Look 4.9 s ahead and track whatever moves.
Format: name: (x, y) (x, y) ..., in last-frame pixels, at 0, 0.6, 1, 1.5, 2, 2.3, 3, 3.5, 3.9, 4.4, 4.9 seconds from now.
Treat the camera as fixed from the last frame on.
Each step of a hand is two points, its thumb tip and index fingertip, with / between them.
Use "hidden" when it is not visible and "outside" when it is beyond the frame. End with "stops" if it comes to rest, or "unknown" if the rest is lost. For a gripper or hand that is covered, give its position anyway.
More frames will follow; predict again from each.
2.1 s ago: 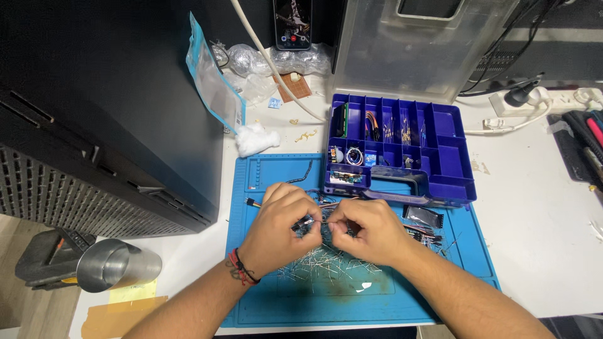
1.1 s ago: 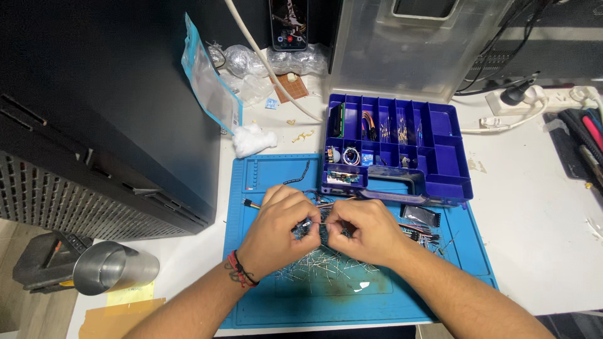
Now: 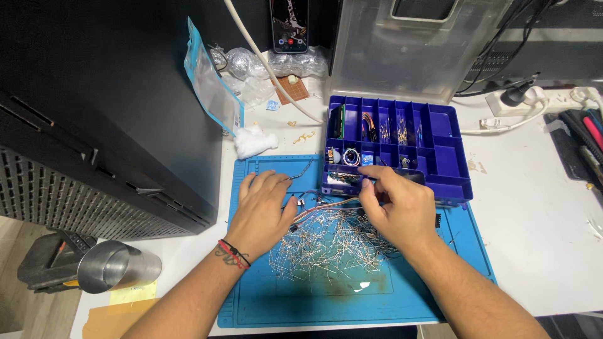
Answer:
short black wire: (301, 175) (330, 200) (352, 176) (346, 170) hidden hidden hidden hidden hidden hidden hidden
small silver and blue module: (301, 202) hidden hidden hidden hidden hidden hidden (314, 199) (320, 203) (319, 204) (317, 199)
left hand: (294, 197)/(290, 185) (304, 219)/(327, 208) (302, 208)/(314, 206) (302, 209)/(313, 208) (307, 213)/(312, 204) (311, 201)/(309, 199) (312, 199)/(307, 196) (310, 202)/(308, 197) (316, 205)/(313, 202) (313, 204)/(310, 202) (307, 200)/(308, 198)
right hand: (369, 183)/(361, 175) (336, 202)/(330, 191) (358, 182)/(355, 171) (356, 182)/(353, 169) (357, 186)/(348, 180) (354, 186)/(346, 184) (356, 186)/(348, 181) (338, 204)/(330, 188) (330, 210)/(324, 199) (332, 208)/(327, 203) (333, 202)/(328, 197)

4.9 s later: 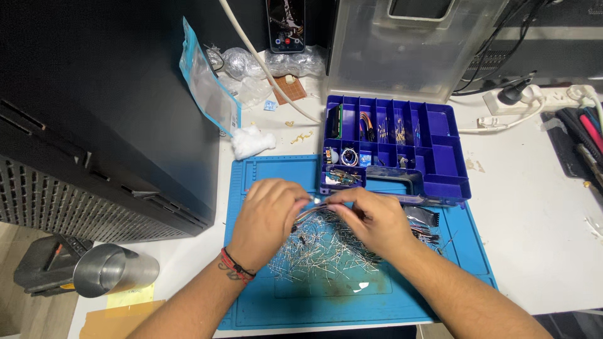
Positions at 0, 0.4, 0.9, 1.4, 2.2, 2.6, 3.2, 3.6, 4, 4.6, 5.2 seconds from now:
small silver and blue module: (316, 200) (328, 181) hidden hidden hidden hidden hidden hidden hidden hidden hidden
thin red wire: hidden (310, 248) (320, 222) (324, 209) (329, 209) (319, 209) (322, 209) (321, 209) (321, 208) (321, 210) (318, 206)
left hand: (305, 201)/(306, 199) (320, 186)/(318, 182) (305, 181)/(314, 173) (310, 196)/(322, 180) (328, 229)/(335, 227) (311, 206)/(321, 201) (315, 212)/(326, 208) (314, 210)/(321, 207) (314, 208)/(318, 208) (315, 211)/(320, 209) (310, 205)/(314, 203)
right hand: (331, 202)/(327, 198) (315, 242)/(314, 247) (323, 219)/(320, 220) (333, 208)/(332, 209) (335, 202)/(329, 201) (326, 216)/(323, 215) (329, 207)/(323, 205) (328, 206)/(324, 206) (331, 204)/(327, 203) (331, 209)/(329, 204) (326, 216)/(324, 201)

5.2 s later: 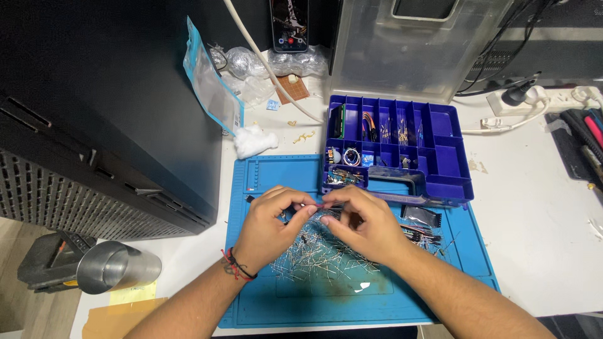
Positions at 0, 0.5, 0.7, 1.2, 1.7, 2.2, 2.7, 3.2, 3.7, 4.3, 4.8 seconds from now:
thin red wire: (320, 206) (321, 210) (320, 211) (333, 188) (316, 240) (317, 240) (317, 246) (347, 181) (349, 157) stops
thin gray-blue wire: hidden hidden hidden hidden hidden hidden hidden hidden (296, 198) (317, 188) (327, 194)
left hand: (312, 205)/(316, 203) (317, 210)/(317, 205) (316, 214)/(314, 206) (314, 204)/(315, 192) (289, 188)/(297, 182) (287, 190)/(299, 184) (286, 194)/(302, 190) (305, 220)/(294, 229) (300, 199)/(301, 211) (296, 190)/(296, 202) (318, 226)/(322, 227)
right hand: (327, 216)/(326, 202) (328, 212)/(326, 202) (328, 212)/(323, 208) (345, 188)/(337, 186) (318, 241)/(317, 235) (320, 243)/(320, 239) (323, 249)/(324, 244) (352, 185)/(351, 182) (355, 160)/(352, 157) (341, 184)/(333, 167) (342, 188)/(338, 187)

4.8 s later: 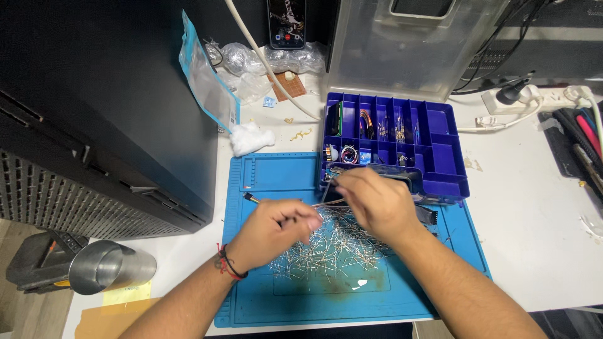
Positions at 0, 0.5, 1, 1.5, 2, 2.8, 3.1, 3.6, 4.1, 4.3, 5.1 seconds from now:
thin gray-blue wire: (326, 192) (321, 200) (334, 210) (349, 222) (324, 211) (320, 212) (320, 218) (323, 218) (320, 213) (322, 210) (320, 205)
left hand: (317, 225)/(321, 225) (299, 224)/(307, 224) (270, 176)/(276, 164) (318, 230)/(332, 226) (307, 219)/(317, 211) (312, 217)/(330, 212) (316, 219)/(329, 212) (320, 227)/(321, 215) (319, 222)/(319, 206) (316, 218)/(319, 209) (312, 211)/(319, 205)
right hand: (341, 187)/(336, 185) (331, 198)/(331, 200) (310, 249)/(306, 247) (365, 213)/(361, 214) (327, 207)/(335, 209) (321, 211)/(318, 207) (322, 215)/(320, 214) (325, 210)/(323, 210) (327, 210)/(328, 204) (327, 208)/(337, 207) (327, 200)/(322, 201)

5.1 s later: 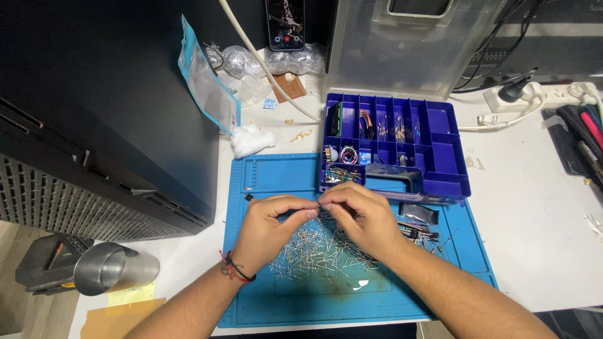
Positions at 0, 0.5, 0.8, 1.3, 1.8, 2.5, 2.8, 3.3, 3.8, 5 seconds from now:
short multicolored ribbon cable: (258, 203) (258, 203) (258, 203) (258, 203) (258, 203) (258, 203) (258, 203) (258, 203) (258, 203) (294, 209)
thin gray-blue wire: (319, 205) (319, 205) (317, 207) (318, 207) (320, 203) (354, 154) (344, 154) (344, 152) hidden (349, 152)
left hand: (312, 210)/(318, 204) (311, 208)/(318, 201) (308, 206)/(316, 201) (310, 207)/(318, 203) (311, 210)/(318, 198) (308, 205)/(315, 198) (303, 202)/(310, 196) (274, 199)/(282, 191) (270, 208)/(270, 199) (304, 205)/(312, 203)
right hand: (326, 200)/(321, 201) (326, 204)/(333, 199) (326, 209)/(325, 199) (323, 210)/(324, 204) (329, 202)/(325, 200) (357, 150)/(352, 149) (346, 163)/(343, 156) (342, 173)/(343, 160) (342, 177)/(344, 149) (314, 215)/(314, 205)

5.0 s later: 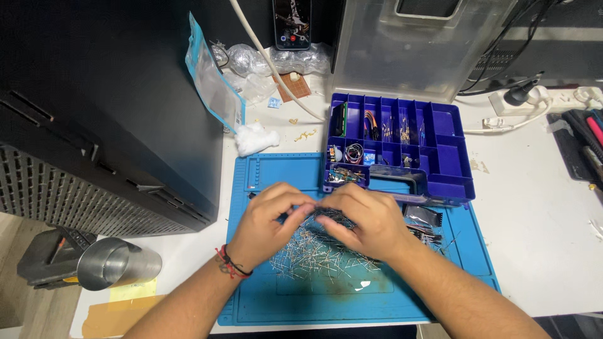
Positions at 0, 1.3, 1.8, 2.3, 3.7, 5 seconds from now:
short multicolored ribbon cable: (303, 208) (311, 189) (326, 205) (334, 216) hidden (370, 119)
left hand: (309, 205)/(317, 203) (303, 200)/(310, 192) (312, 215)/(330, 210) (318, 218)/(329, 199) (313, 212)/(314, 202) (309, 217)/(307, 203)
right hand: (319, 215)/(319, 205) (320, 214)/(318, 187) (319, 215)/(323, 192) (323, 212)/(323, 212) (376, 118)/(374, 112) (376, 132)/(375, 117)

